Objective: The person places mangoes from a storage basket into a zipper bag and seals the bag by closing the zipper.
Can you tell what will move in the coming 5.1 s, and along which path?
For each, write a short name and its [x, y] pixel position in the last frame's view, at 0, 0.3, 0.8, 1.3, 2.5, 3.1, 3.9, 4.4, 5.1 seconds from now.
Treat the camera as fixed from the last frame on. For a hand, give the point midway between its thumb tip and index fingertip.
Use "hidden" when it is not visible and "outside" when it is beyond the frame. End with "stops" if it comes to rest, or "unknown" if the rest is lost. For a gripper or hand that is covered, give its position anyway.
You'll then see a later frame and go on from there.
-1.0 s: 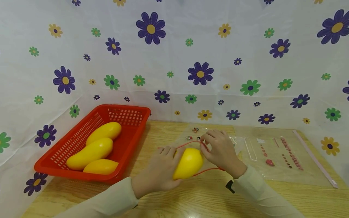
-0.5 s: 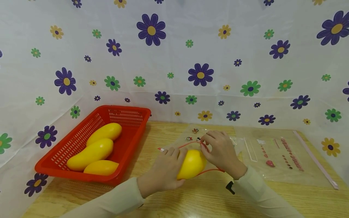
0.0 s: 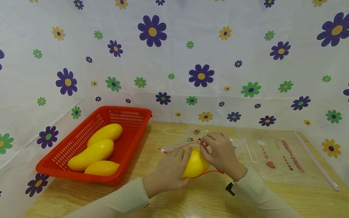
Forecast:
yellow mango: [193, 165] [195, 165] [196, 163] [195, 158] [196, 155] [196, 153] [196, 152] [197, 150] [197, 146]
left hand: [184, 160] [187, 161] [188, 159] [186, 154] [191, 154] [188, 153] [190, 149] unknown
right hand: [194, 143] [194, 142] [193, 143] [192, 144] [188, 144] stops

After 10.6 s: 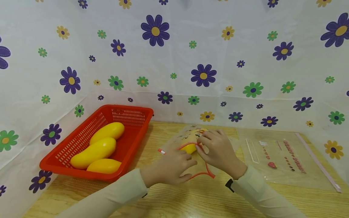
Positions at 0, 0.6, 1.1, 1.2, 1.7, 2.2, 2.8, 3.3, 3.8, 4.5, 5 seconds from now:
yellow mango: [94, 153] [94, 153] [94, 153] [94, 153] [94, 153] [94, 153] [94, 153] [94, 153] [97, 152] [100, 151] [105, 149]
left hand: [187, 166] [180, 154] [166, 131] [163, 128] [145, 121] [132, 118] [124, 126] [118, 135] [113, 138] [111, 141] [115, 139]

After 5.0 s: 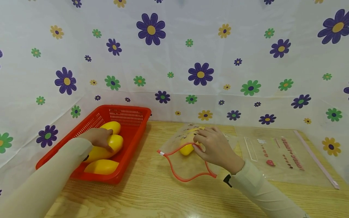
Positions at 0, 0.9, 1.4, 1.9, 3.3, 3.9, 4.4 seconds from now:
yellow mango: [102, 150] [101, 150] [107, 148] [108, 148] [112, 144] [113, 136] [113, 132]
left hand: [113, 139] [103, 144] [109, 145] [111, 143] [114, 142] [115, 135] [115, 130]

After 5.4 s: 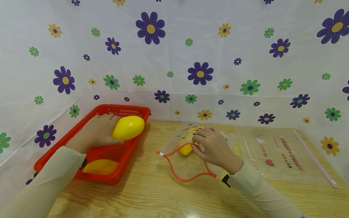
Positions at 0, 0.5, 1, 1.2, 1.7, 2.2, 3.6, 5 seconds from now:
yellow mango: [121, 131] [130, 134] [139, 142] [141, 144] [150, 152] [157, 160] [179, 170] [188, 168]
left hand: [121, 129] [129, 133] [137, 141] [140, 144] [147, 150] [154, 157] [172, 166] [180, 164]

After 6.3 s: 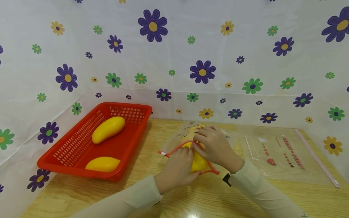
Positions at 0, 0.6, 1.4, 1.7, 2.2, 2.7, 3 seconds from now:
yellow mango: [195, 162] [198, 161] [203, 156] hidden hidden hidden hidden
left hand: [190, 156] [195, 154] [201, 151] [200, 151] [196, 151] stops

